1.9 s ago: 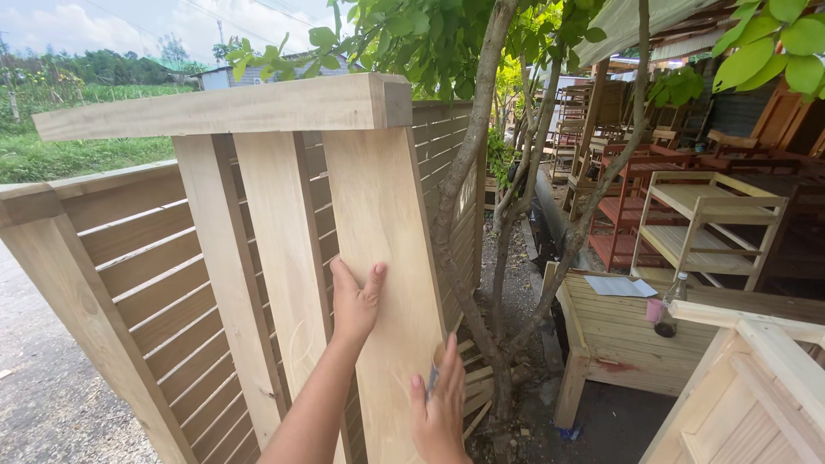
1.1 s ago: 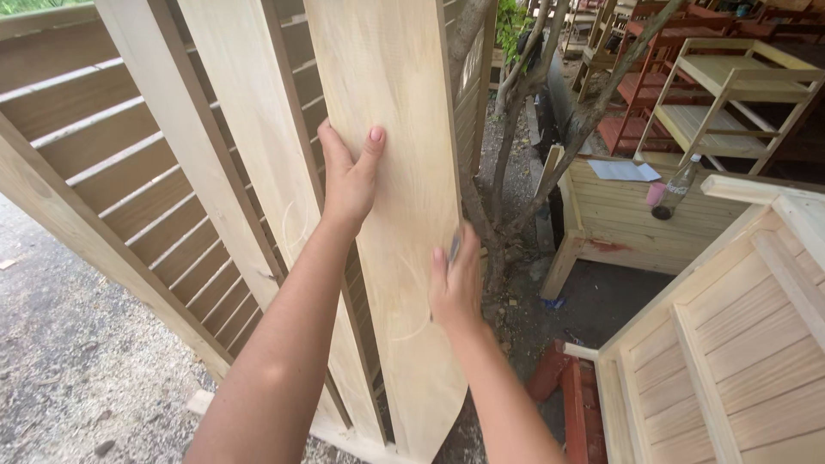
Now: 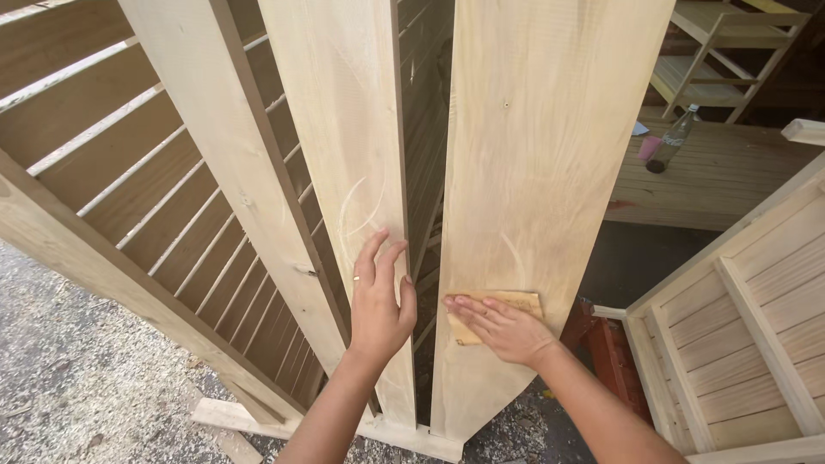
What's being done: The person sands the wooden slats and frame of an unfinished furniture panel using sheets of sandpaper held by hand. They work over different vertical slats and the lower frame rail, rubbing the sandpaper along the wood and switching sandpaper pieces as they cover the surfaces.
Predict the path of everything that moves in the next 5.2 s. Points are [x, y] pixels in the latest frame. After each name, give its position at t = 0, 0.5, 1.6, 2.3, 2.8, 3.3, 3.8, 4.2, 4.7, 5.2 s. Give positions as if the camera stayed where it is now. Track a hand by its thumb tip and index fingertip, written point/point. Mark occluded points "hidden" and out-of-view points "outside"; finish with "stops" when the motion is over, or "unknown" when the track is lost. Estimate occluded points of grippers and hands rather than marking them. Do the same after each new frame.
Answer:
tan sandpaper sheet with dark grit side: [496, 314] [505, 313] [501, 307] [489, 350] [568, 285] [548, 318] [503, 397] [585, 282] [556, 317] [545, 361]
left hand: [403, 279]/[401, 242] [430, 317]/[428, 274] [432, 302]/[452, 277] [435, 305]/[452, 281] [469, 313]/[454, 279] [477, 298]/[465, 266] [473, 294]/[468, 268] [473, 295]/[472, 269] [471, 296]/[469, 271] [480, 301]/[468, 270]
right hand: [474, 324]/[444, 292] [466, 310]/[451, 288] [452, 299]/[458, 291] [445, 337]/[445, 330] [508, 269]/[537, 248] [497, 303]/[529, 287] [468, 387]/[493, 373] [536, 268]/[597, 268] [517, 305]/[576, 299] [509, 346]/[584, 344]

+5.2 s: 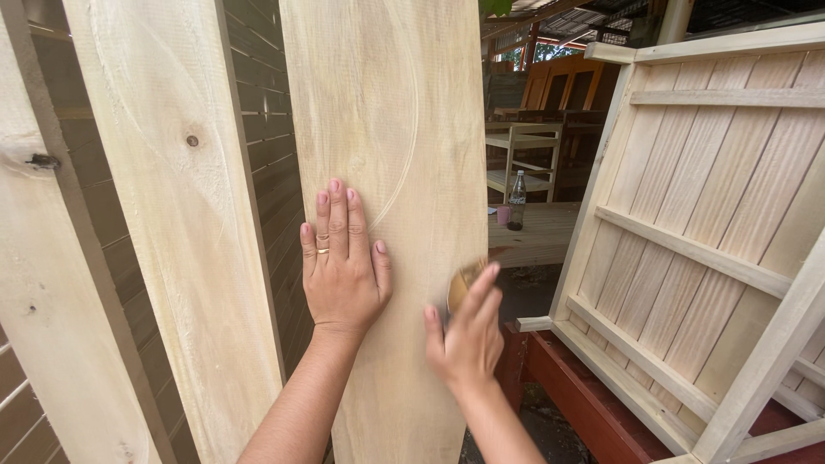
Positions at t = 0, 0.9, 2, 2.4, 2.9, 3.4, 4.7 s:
tan sandpaper sheet with dark grit side: [469, 286] [466, 353] [471, 167] [452, 290] [449, 404] [414, 50] [345, 259]
left hand: [373, 241]/[347, 188] [372, 240]/[349, 188] [357, 246]/[354, 200] [353, 249]/[350, 201] [361, 247]/[361, 201] [368, 245]/[346, 212] [379, 279]/[360, 219]
right hand: [423, 285]/[502, 242] [437, 349]/[495, 313] [403, 183]/[458, 120] [394, 306]/[428, 245] [408, 370]/[416, 340] [342, 75]/outside [449, 253]/[496, 235]

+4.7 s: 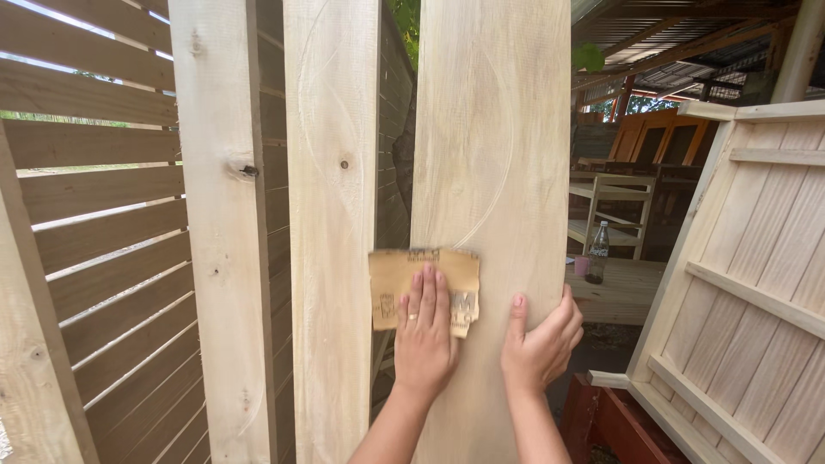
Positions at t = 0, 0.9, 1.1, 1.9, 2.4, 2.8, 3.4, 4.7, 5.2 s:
tan sandpaper sheet with dark grit side: [424, 289] [414, 285] [418, 183] [412, 300] [414, 185] [410, 276] [426, 343] [417, 371] [453, 295]
left hand: [451, 310]/[441, 255] [425, 317]/[418, 254] [429, 225]/[425, 156] [410, 332]/[420, 263] [414, 220]/[426, 149] [412, 297]/[422, 233] [435, 372]/[454, 314] [426, 396]/[446, 338] [456, 332]/[481, 273]
right hand: [519, 297]/[569, 286] [513, 308]/[570, 288] [511, 311]/[567, 290] [512, 316]/[567, 293] [507, 317]/[563, 292] [497, 316]/[560, 288] [510, 335]/[557, 291] [512, 335]/[559, 293] [531, 344]/[556, 295]

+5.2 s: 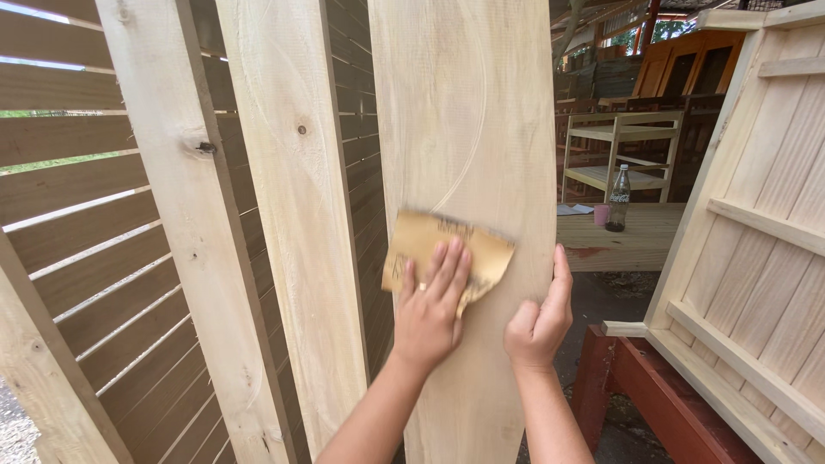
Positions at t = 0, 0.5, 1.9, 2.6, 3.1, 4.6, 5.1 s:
tan sandpaper sheet with dark grit side: [446, 258] [440, 105] [437, 95] [491, 384] [492, 303] [484, 454] [546, 315]
left hand: [453, 296]/[474, 231] [457, 147]/[472, 69] [458, 136]/[466, 62] [488, 401]/[493, 390] [518, 279]/[513, 248] [403, 374]/[428, 372] [407, 385]/[440, 381]
right hand: [535, 301]/[560, 248] [532, 302]/[559, 248] [527, 302]/[557, 248] [593, 379]/[583, 330] [468, 351]/[515, 241] [439, 461]/[434, 419] [484, 322]/[519, 286]

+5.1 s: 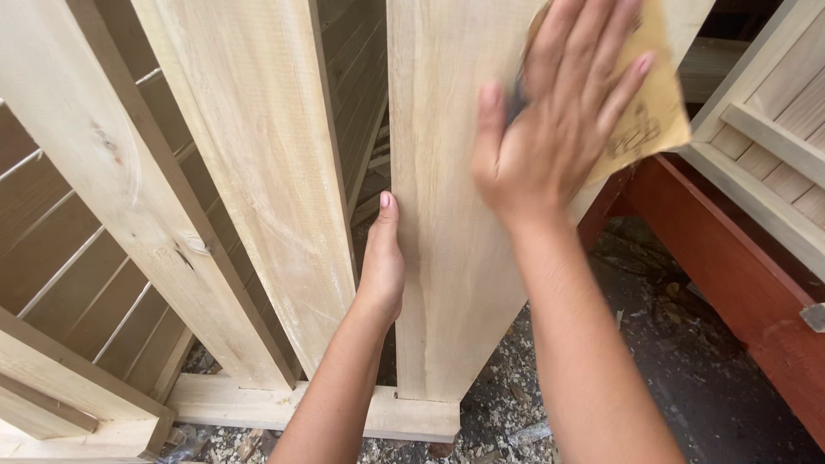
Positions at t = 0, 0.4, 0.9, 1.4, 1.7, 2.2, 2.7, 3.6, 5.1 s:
tan sandpaper sheet with dark grit side: [602, 88] [509, 257] [482, 324] [549, 219] [539, 241] [530, 242] [515, 275] [582, 118] [555, 269]
left hand: [386, 190]/[428, 194] [381, 189]/[410, 191] [379, 202]/[418, 214] [377, 200]/[416, 221] [375, 199]/[408, 211] [374, 193]/[411, 216] [372, 188]/[403, 226] [367, 193]/[380, 195] [419, 172]/[415, 178]
right hand: [502, 105]/[567, 44] [431, 260]/[441, 215] [423, 330]/[464, 288] [549, 216]/[605, 173] [547, 226]/[540, 202] [537, 216]/[537, 213] [509, 247]/[545, 231] [658, 32]/[620, 59] [558, 258]/[596, 221]

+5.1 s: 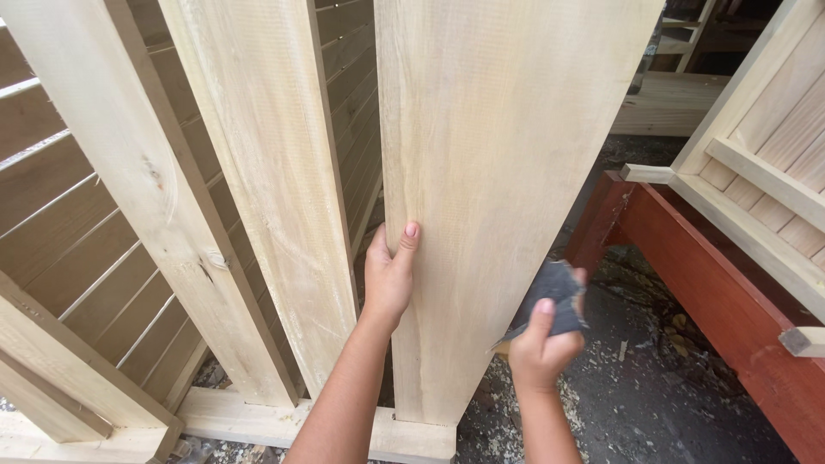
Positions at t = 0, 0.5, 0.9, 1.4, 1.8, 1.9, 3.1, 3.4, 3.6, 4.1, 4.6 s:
tan sandpaper sheet with dark grit side: [547, 299] [459, 296] outside [356, 259] [359, 148] [364, 291] [369, 191] [342, 49] [362, 105] [364, 130] [367, 179]
left hand: [419, 208]/[418, 212] [376, 217]/[394, 206] [277, 225]/[280, 205] [302, 291]/[298, 258] [304, 290]/[282, 241] [279, 263]/[256, 215] [204, 56]/[292, 59] [205, 47]/[286, 40] [205, 42]/[287, 32] [187, 35]/[281, 27] [173, 20]/[281, 20]
right hand: [548, 289]/[584, 255] [419, 298]/[409, 256] outside [323, 287]/[288, 247] [311, 185]/[299, 118] [328, 311]/[301, 260] [332, 224]/[313, 158] [291, 96]/[281, 6] [318, 142]/[298, 63] [327, 155]/[294, 75] [331, 210]/[312, 143]

